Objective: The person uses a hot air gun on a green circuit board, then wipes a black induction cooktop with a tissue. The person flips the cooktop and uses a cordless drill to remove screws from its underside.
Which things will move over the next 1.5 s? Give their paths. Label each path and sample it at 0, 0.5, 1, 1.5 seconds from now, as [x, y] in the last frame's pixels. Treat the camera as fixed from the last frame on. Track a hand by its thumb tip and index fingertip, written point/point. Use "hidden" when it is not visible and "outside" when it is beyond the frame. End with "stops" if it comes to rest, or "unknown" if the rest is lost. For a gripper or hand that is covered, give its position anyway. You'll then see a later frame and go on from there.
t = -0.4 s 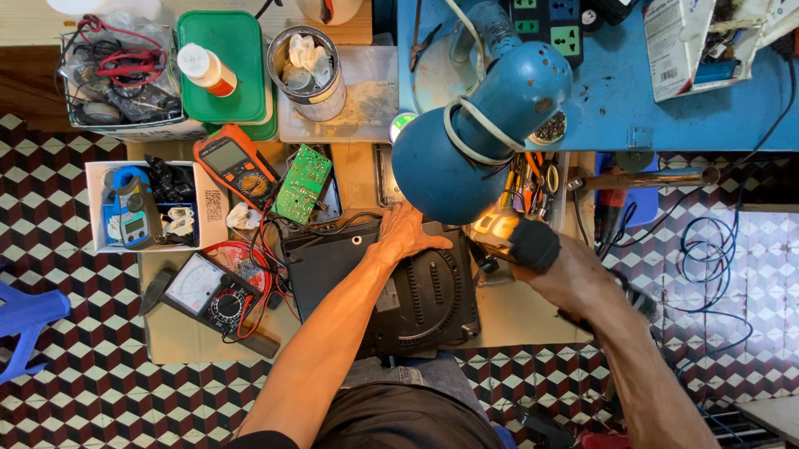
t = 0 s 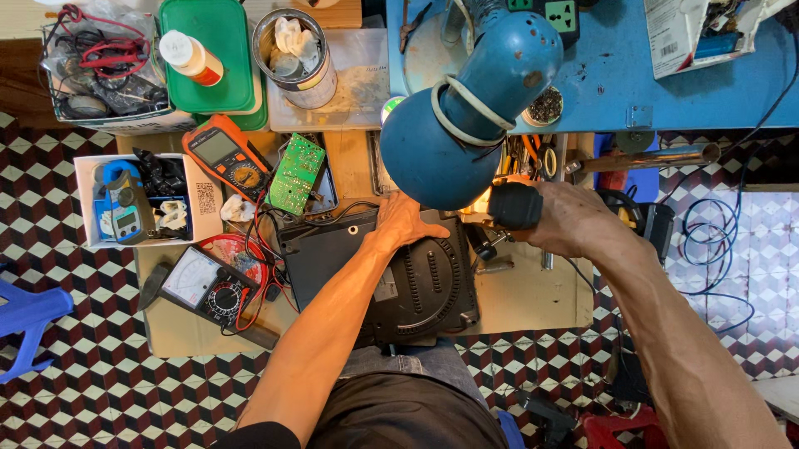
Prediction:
right hand: [517, 231]/[530, 215] [510, 234]/[521, 208] [507, 237]/[514, 217] [501, 235]/[510, 212]

